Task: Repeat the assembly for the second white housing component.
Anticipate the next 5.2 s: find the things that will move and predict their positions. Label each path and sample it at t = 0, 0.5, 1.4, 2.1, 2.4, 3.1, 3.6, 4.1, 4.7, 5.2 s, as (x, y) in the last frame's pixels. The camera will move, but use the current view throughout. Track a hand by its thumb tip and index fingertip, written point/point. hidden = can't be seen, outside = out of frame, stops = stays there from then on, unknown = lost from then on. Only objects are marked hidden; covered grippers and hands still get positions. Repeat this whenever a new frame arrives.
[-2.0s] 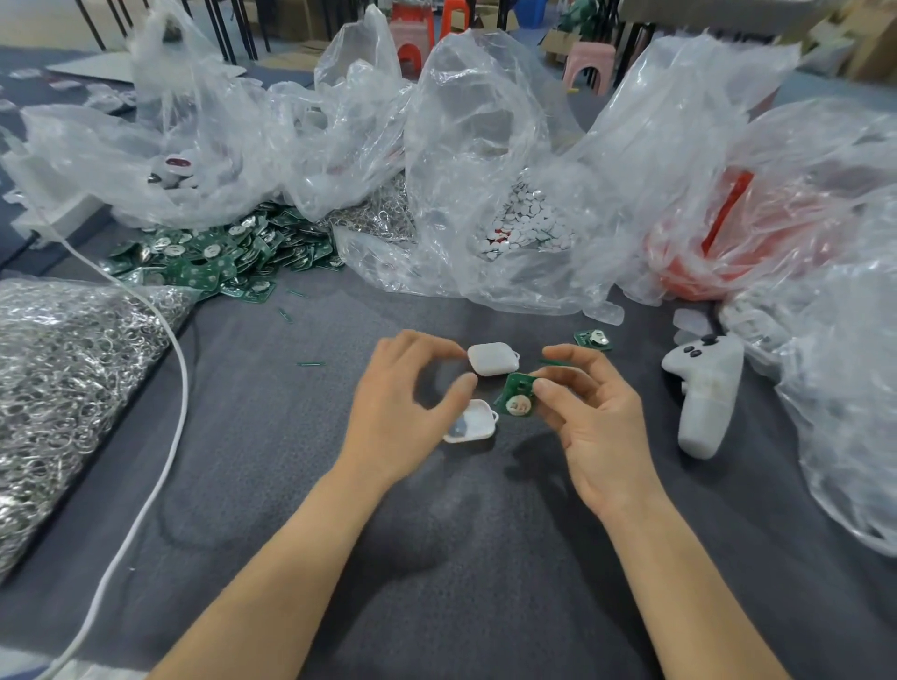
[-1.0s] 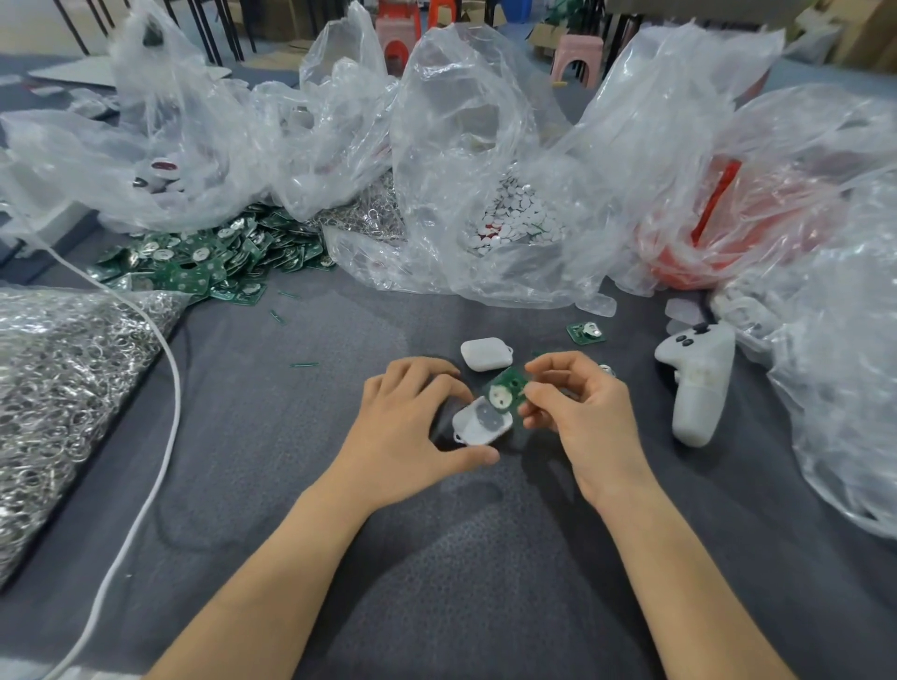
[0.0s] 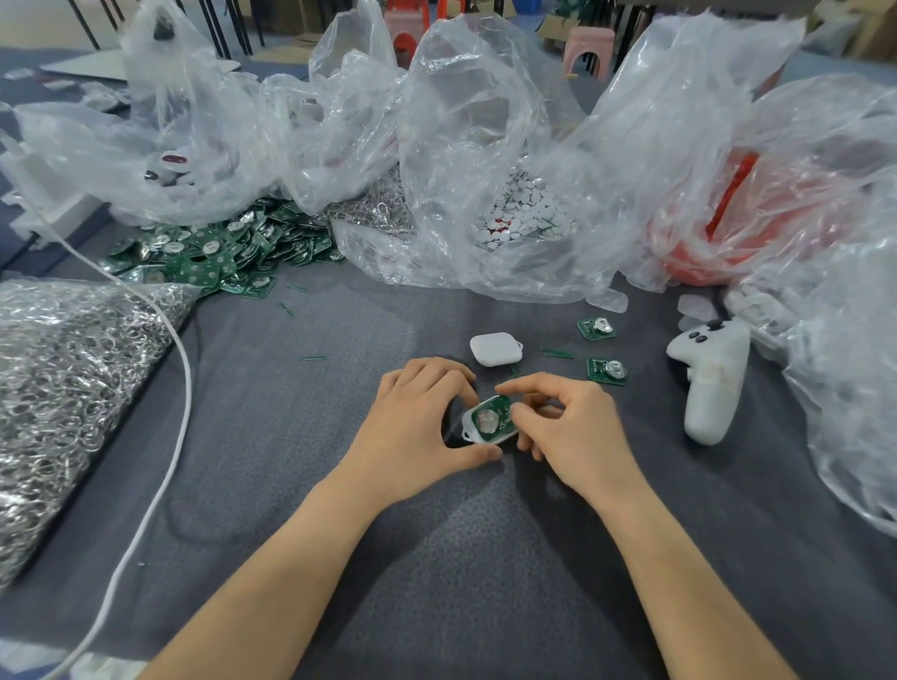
green circuit board with coin battery: (492, 418) (490, 420) (493, 418) (493, 419) (497, 417) (498, 416) (492, 418) (513, 405) (505, 418) (505, 418)
right hand: (516, 409)/(494, 392) (508, 409)/(487, 392) (482, 423)/(481, 404) (482, 427)/(487, 410) (483, 426)/(490, 407) (485, 423)/(503, 417) (475, 424)/(494, 417) (499, 413)/(507, 398) (486, 430)/(494, 412) (485, 428)/(492, 409)

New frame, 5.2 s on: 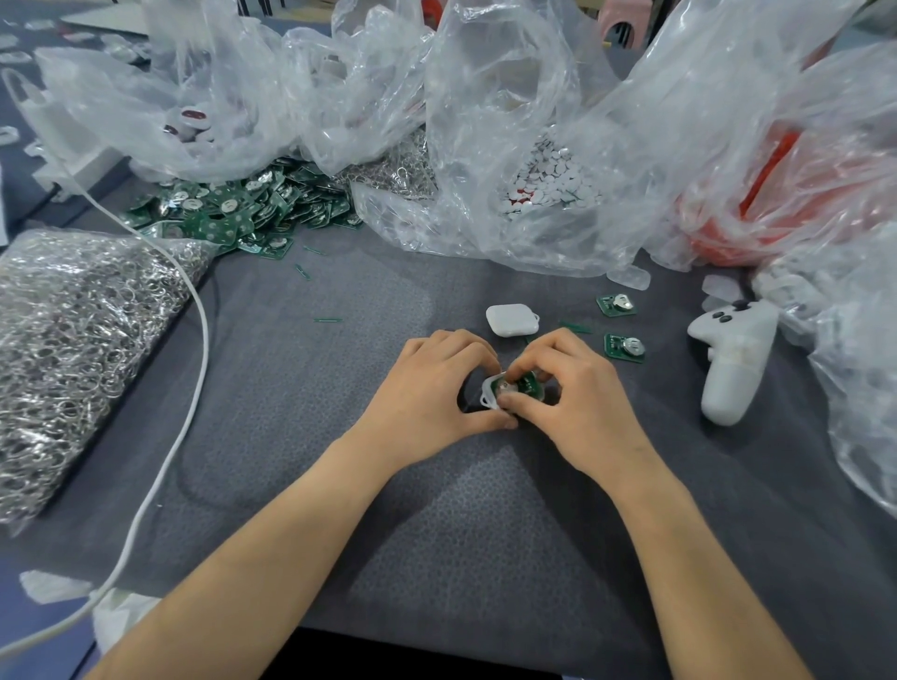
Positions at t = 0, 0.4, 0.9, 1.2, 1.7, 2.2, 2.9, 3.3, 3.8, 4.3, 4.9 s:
white housing with red-rimmed lens: (499, 391) (499, 391) (503, 398) (519, 394) (509, 383) (515, 362) (518, 357) (517, 354) (520, 364) stops
green circuit board with coin battery: (519, 387) (519, 386) (516, 388) (520, 388) (509, 380) (515, 360) (518, 354) (518, 352) (520, 361) stops
left hand: (521, 420)/(501, 376) (521, 419)/(500, 375) (487, 379)/(499, 367) (510, 378)/(509, 369) (499, 379)/(512, 362) (504, 358)/(515, 343) (511, 364)/(517, 355) (511, 362)/(521, 343) (519, 369)/(530, 355) (517, 370)/(529, 349) (513, 368)/(527, 344)
right hand: (498, 396)/(506, 377) (496, 395)/(506, 380) (497, 396)/(507, 386) (500, 403)/(508, 368) (516, 381)/(518, 332) (515, 365)/(515, 345) (521, 361)/(521, 343) (521, 358)/(521, 343) (524, 361)/(524, 356) stops

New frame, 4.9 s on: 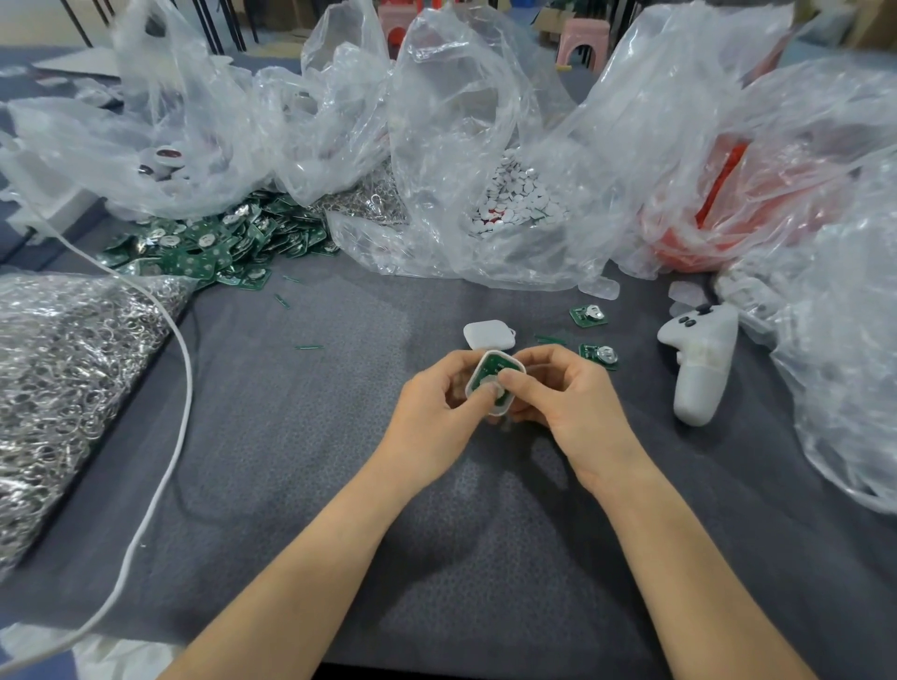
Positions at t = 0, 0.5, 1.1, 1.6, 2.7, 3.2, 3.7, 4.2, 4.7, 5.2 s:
white housing with red-rimmed lens: (495, 381) (395, 320) (307, 273) (313, 274) (320, 278) (440, 340) (443, 338) (451, 341) (460, 351) (462, 349)
green circuit board with coin battery: (495, 379) (395, 318) (305, 270) (312, 271) (318, 274) (440, 335) (442, 334) (450, 337) (461, 348) (462, 347)
white back cover: hidden hidden hidden hidden (374, 293) (497, 314) (570, 297) (586, 294) (510, 323) (526, 330)
left hand: (494, 385)/(505, 361) (393, 321)/(402, 307) (304, 269)/(308, 257) (312, 272)/(316, 260) (322, 279)/(328, 262) (436, 337)/(447, 316) (440, 340)/(452, 314) (445, 347)/(460, 318) (448, 364)/(471, 323) (453, 360)/(471, 320)
right hand: (498, 377)/(501, 367) (460, 298)/(455, 300) (200, 126)/(170, 132) (354, 132)/(353, 130) (368, 317)/(374, 278) (502, 315)/(484, 308) (573, 297)/(557, 290) (596, 296)/(593, 288) (515, 323)/(515, 296) (520, 325)/(525, 313)

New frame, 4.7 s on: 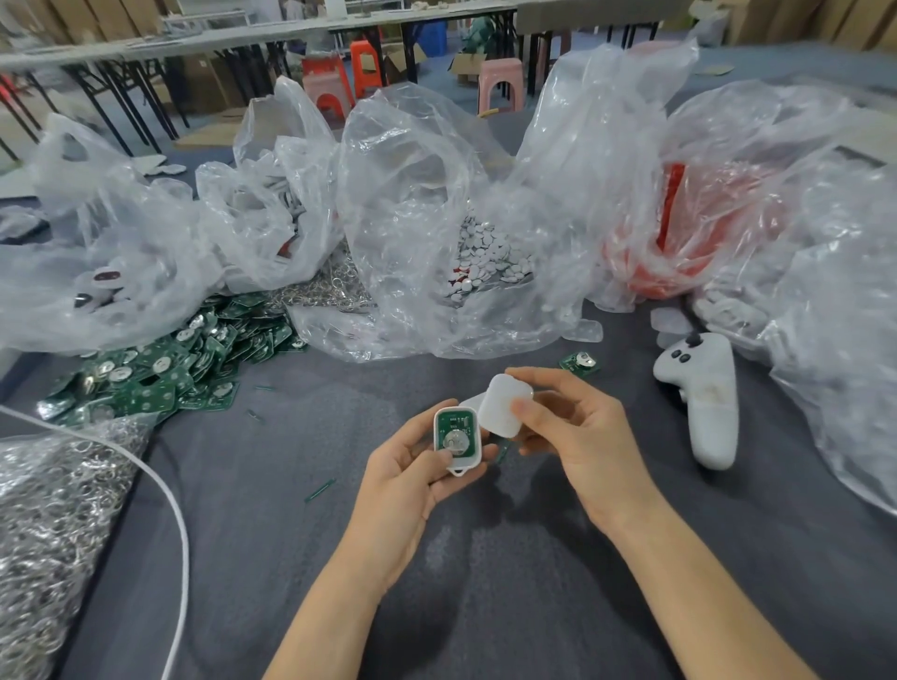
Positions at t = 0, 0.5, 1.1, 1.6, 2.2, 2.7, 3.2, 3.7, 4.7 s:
white housing with red-rimmed lens: (457, 439) (458, 437) (468, 457) (469, 458) (475, 458) (476, 439) (471, 443) (473, 438) (470, 462)
white back cover: (505, 405) (523, 406) (485, 443) (481, 448) (477, 454) (476, 436) (471, 440) (473, 436) (470, 462)
left hand: (447, 456)/(462, 406) (452, 451)/(461, 402) (450, 441)/(479, 413) (449, 439)/(481, 415) (473, 456)/(477, 406) (480, 458)/(481, 420) (468, 461)/(480, 424) (463, 446)/(471, 409) (440, 440)/(461, 459)
right hand: (509, 403)/(504, 376) (515, 403)/(517, 389) (488, 430)/(486, 404) (480, 433)/(491, 423) (477, 432)/(476, 423) (488, 421)/(481, 410) (479, 427)/(475, 423) (482, 431)/(471, 411) (478, 459)/(476, 447)

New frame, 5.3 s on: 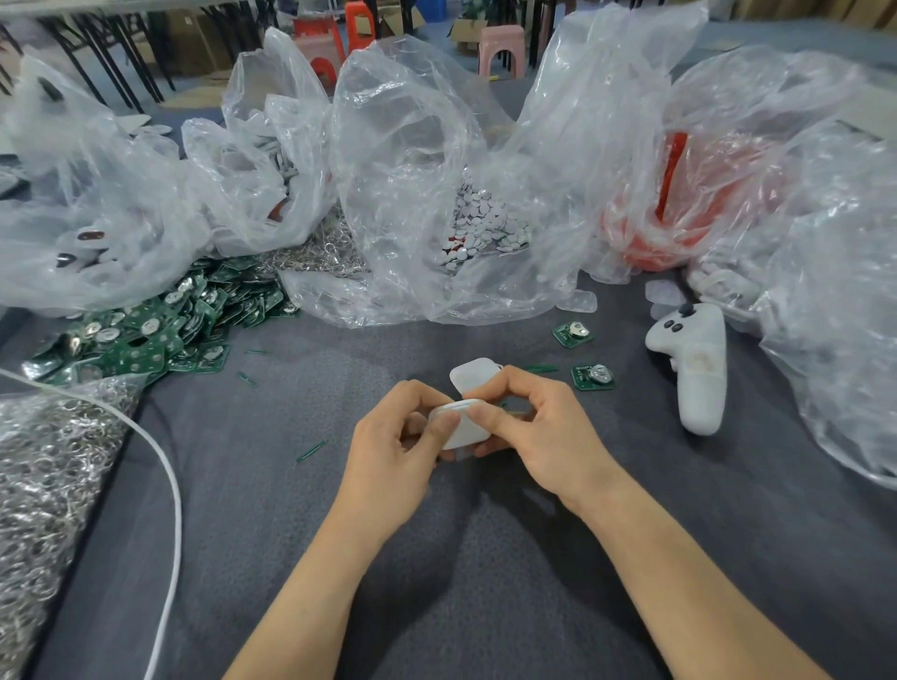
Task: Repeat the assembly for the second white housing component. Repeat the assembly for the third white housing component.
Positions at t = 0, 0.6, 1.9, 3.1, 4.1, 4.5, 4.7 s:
white housing with red-rimmed lens: (460, 423) (453, 403) (461, 397) (459, 413) (484, 393) (531, 384) (470, 413)
white back cover: (460, 426) (451, 400) hidden hidden hidden hidden hidden
left hand: (451, 412)/(454, 420) (457, 408)/(453, 400) (452, 409)/(467, 390) (455, 426)/(472, 400) (415, 396)/(423, 361) (520, 423)/(521, 361) (486, 406)/(489, 396)
right hand: (465, 409)/(465, 410) (466, 399)/(454, 374) (472, 387)/(461, 364) (458, 402)/(454, 386) (507, 371)/(496, 382) (538, 355)/(526, 351) (656, 217)/(638, 191)

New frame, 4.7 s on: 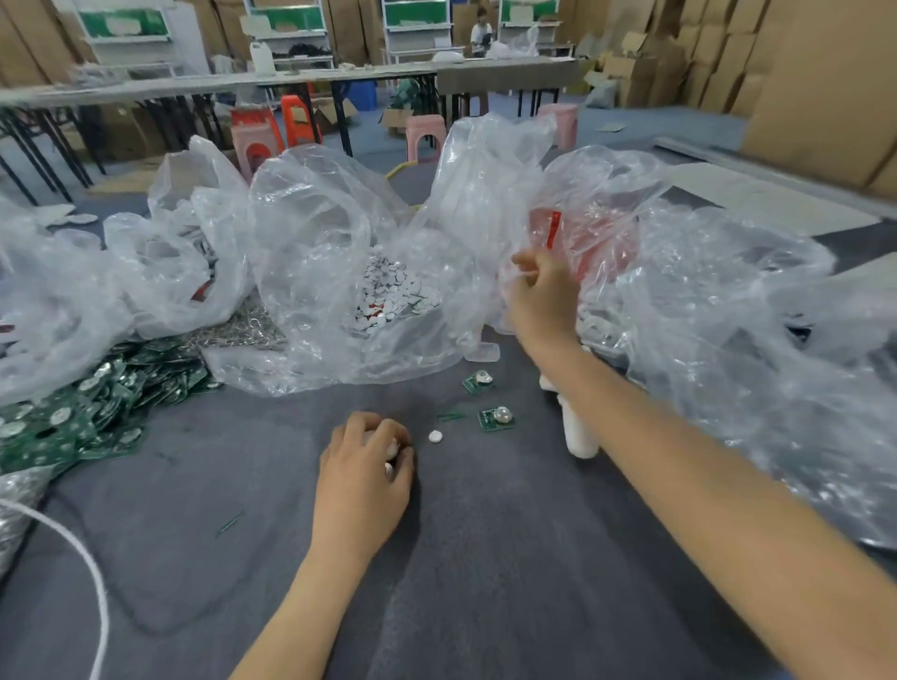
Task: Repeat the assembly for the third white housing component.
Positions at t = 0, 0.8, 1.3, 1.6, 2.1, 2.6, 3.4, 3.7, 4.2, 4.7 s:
white housing with red-rimmed lens: (390, 465) (386, 452) (386, 452) (386, 450) (384, 451) (385, 451) (384, 452) (366, 465) (331, 489) (331, 489)
small red plastic ring: hidden hidden hidden hidden hidden hidden hidden (680, 234) (491, 440) (471, 451)
white housing with two open holes: hidden hidden hidden hidden hidden hidden hidden (638, 223) (441, 457) (446, 489)
left hand: (404, 457)/(406, 447) (395, 456)/(398, 449) (396, 457)/(399, 450) (393, 460)/(401, 453) (391, 461)/(400, 453) (393, 460)/(399, 453) (392, 458)/(400, 452) (365, 455)/(358, 421) (433, 470)/(433, 432) (449, 473)/(466, 440)
right hand: (526, 281)/(511, 261) (552, 294)/(550, 283) (646, 196)/(649, 214) (720, 290)/(751, 293) (678, 298)/(683, 295) (673, 313)/(672, 292) (702, 282)/(700, 284) (644, 242)/(652, 258) (457, 446)/(446, 436) (443, 481)/(429, 465)

